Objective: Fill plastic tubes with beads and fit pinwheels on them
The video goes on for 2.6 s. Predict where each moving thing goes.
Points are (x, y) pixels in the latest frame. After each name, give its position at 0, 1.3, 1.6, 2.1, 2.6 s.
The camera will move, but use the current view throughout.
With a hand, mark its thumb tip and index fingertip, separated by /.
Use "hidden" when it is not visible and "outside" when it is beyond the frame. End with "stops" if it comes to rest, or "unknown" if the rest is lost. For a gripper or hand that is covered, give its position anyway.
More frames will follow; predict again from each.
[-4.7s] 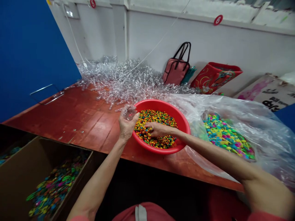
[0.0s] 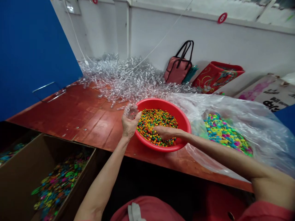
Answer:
clear plastic tube with beads: (154, 131) (148, 110) (153, 109) (155, 110) (147, 109)
right hand: (157, 136)/(154, 138) (147, 114)/(145, 111) (152, 112)/(151, 111) (155, 111)/(154, 110) (146, 113)/(145, 111)

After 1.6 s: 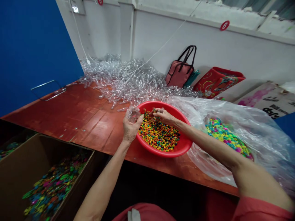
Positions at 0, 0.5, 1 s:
clear plastic tube with beads: (154, 112) (157, 112) (148, 112)
right hand: (153, 115)/(153, 114) (157, 114)/(156, 112) (147, 115)/(146, 113)

